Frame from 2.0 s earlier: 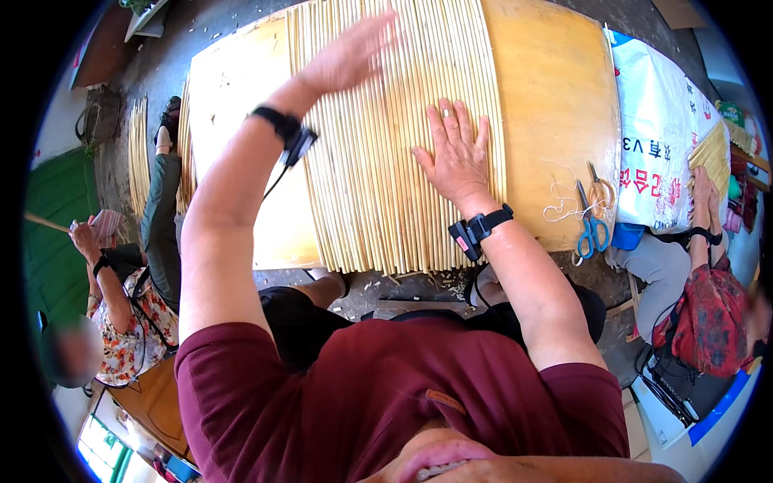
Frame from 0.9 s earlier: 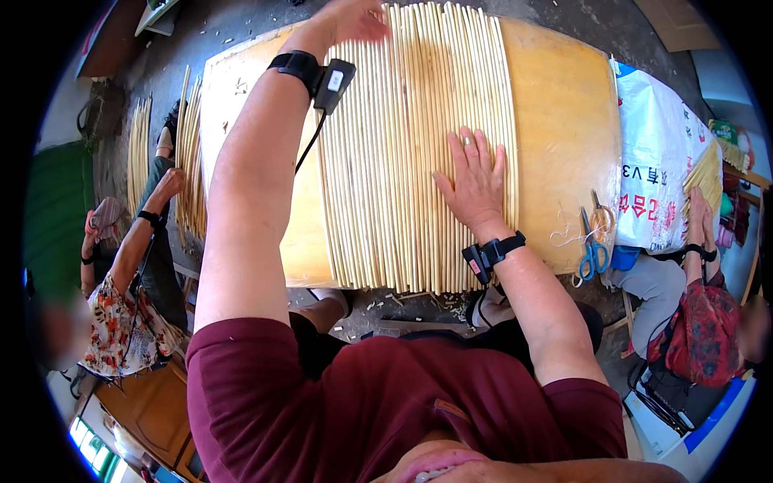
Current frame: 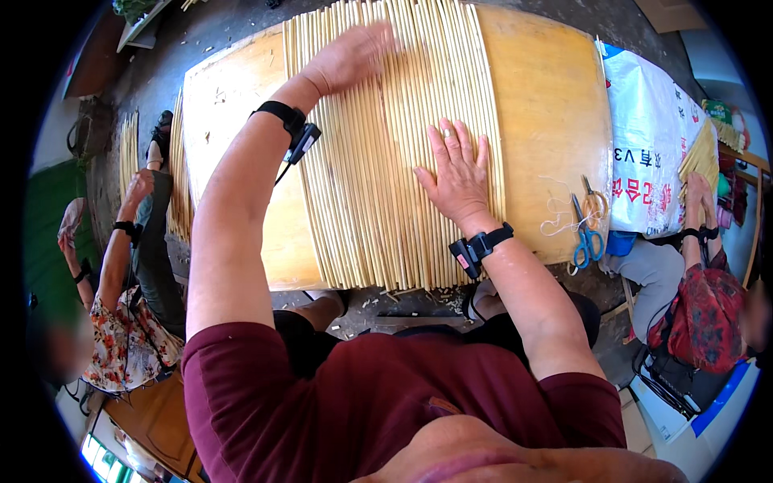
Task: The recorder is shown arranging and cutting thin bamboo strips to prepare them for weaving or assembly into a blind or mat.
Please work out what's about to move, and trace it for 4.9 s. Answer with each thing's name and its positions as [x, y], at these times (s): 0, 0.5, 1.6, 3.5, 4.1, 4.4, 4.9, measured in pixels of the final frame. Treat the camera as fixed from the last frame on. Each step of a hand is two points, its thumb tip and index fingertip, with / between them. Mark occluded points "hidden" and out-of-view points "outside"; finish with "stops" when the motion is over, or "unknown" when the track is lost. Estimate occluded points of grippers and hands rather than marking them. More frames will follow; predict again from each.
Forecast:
left hand: [375, 59]/[392, 34] [427, 90]/[429, 58] [396, 228]/[352, 198] [447, 225]/[448, 194] [444, 223]/[445, 195] [435, 224]/[439, 209] [370, 185]/[340, 154]
right hand: [420, 164]/[436, 125] [419, 159]/[435, 120] [428, 232]/[459, 193] [440, 227]/[455, 195] [434, 202]/[446, 163] [433, 208]/[438, 170] unknown

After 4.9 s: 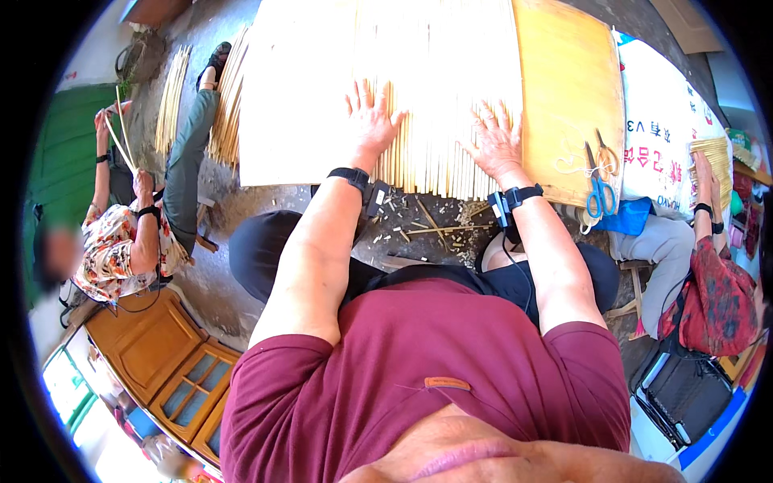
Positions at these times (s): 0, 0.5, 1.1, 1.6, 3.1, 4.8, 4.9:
left hand: [406, 106]/[385, 76] [402, 68]/[379, 45] [406, 53]/[386, 28] [400, 94]/[383, 68] [473, 184]/[479, 150] unknown

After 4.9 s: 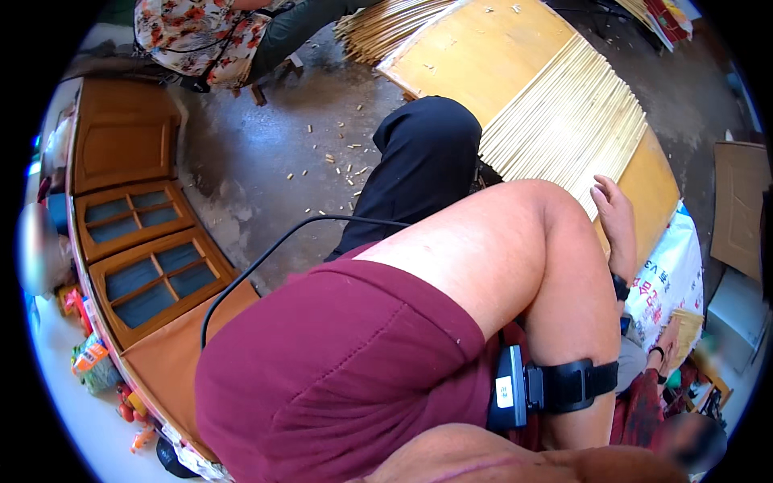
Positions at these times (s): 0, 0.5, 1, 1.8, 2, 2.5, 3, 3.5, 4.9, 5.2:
right hand: [592, 188]/[595, 176] [552, 183]/[553, 162] [585, 242]/[597, 244] [587, 266]/[596, 271] [590, 268]/[599, 271] [588, 264]/[602, 271] [584, 270]/[595, 278] [565, 278]/[579, 290] [571, 261]/[576, 255] [545, 242]/[552, 220]

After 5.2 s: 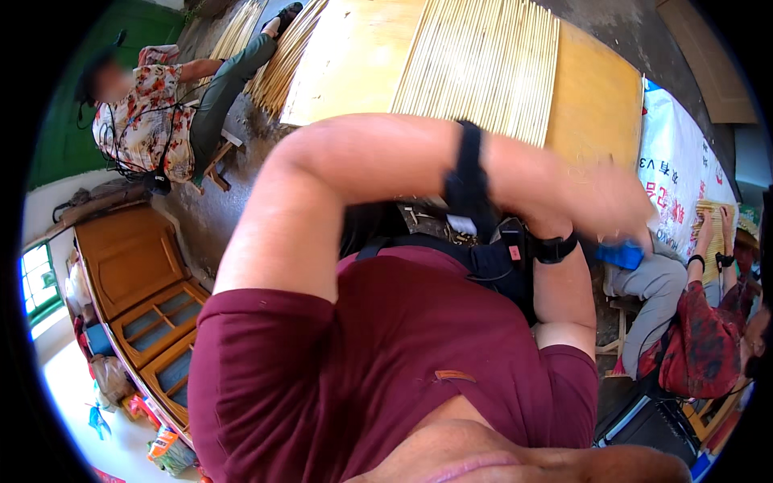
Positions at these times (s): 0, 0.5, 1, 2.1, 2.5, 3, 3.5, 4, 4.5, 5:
left hand: [639, 250]/[633, 233] [380, 54]/[381, 33] [437, 7]/outside [334, 135]/[328, 109] [330, 82]/[311, 68] [396, 33]/[392, 15] [314, 83]/[316, 79] [303, 104]/[306, 93] [307, 113]/[297, 102] [328, 102]/[320, 80]
right hand: [472, 185]/[469, 160] [444, 129]/[459, 99] [448, 131]/[465, 102] [454, 122]/[468, 92] [459, 120]/[472, 92] [463, 124]/[476, 95] [465, 122]/[476, 94] [470, 123]/[480, 95] [474, 123]/[485, 96] [471, 123]/[486, 99]

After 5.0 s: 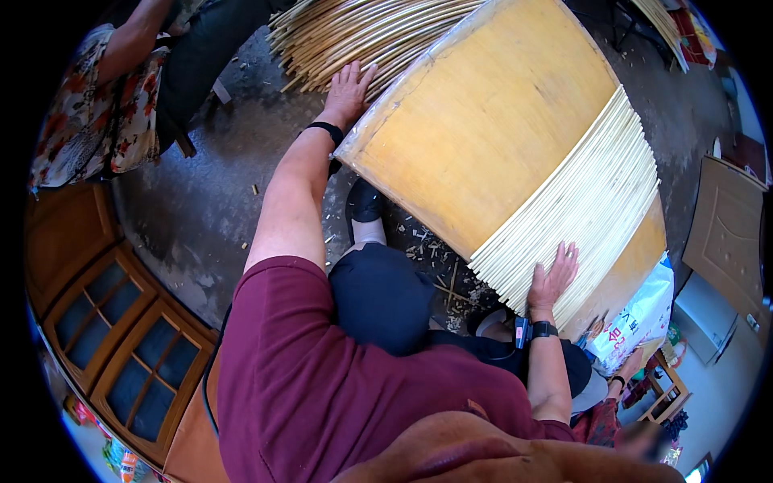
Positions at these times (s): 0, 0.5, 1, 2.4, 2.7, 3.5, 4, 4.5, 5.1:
bundle of thin bamboo strips: hidden [412, 46] [402, 49] [356, 61] [489, 111] [505, 215] [502, 219] [508, 216] [514, 194]
left hand: [368, 94]/[374, 62] [358, 91]/[367, 66] [346, 95]/[351, 80] [272, 241]/[279, 199] [395, 181]/[411, 137] [466, 224]/[452, 191] [492, 230]/[497, 190] [476, 208]/[486, 180] [475, 203]/[483, 177]

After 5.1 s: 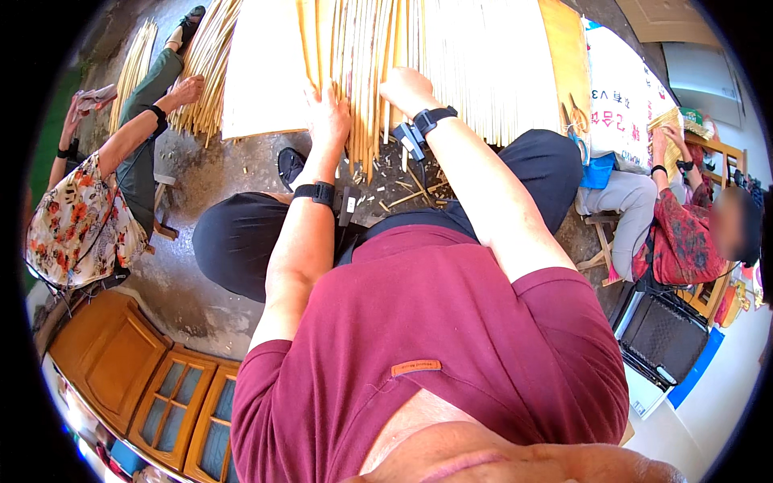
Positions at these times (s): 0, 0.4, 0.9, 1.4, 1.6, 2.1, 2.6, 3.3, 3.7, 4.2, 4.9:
single bamboo strip: hidden hidden hidden hidden hidden hidden hidden hidden hidden [393, 67] [367, 51]
left hand: [344, 96]/[328, 76] [354, 93]/[337, 72] [354, 93]/[338, 72] [351, 91]/[334, 72] [348, 88]/[331, 70] [350, 90]/[338, 73] [347, 89]/[336, 73] [386, 102]/[374, 74] [375, 95]/[366, 74] [305, 88]/[295, 77] [313, 89]/[309, 79]
right hand: [394, 83]/[394, 85] [430, 94]/[422, 102] [413, 100]/[417, 111] [418, 86]/[417, 91] [418, 82]/[417, 87] [414, 92]/[424, 92] [403, 84]/[408, 83] [403, 77]/[408, 77] [402, 79]/[406, 82] [387, 67]/[387, 74] [374, 69]/[380, 69]

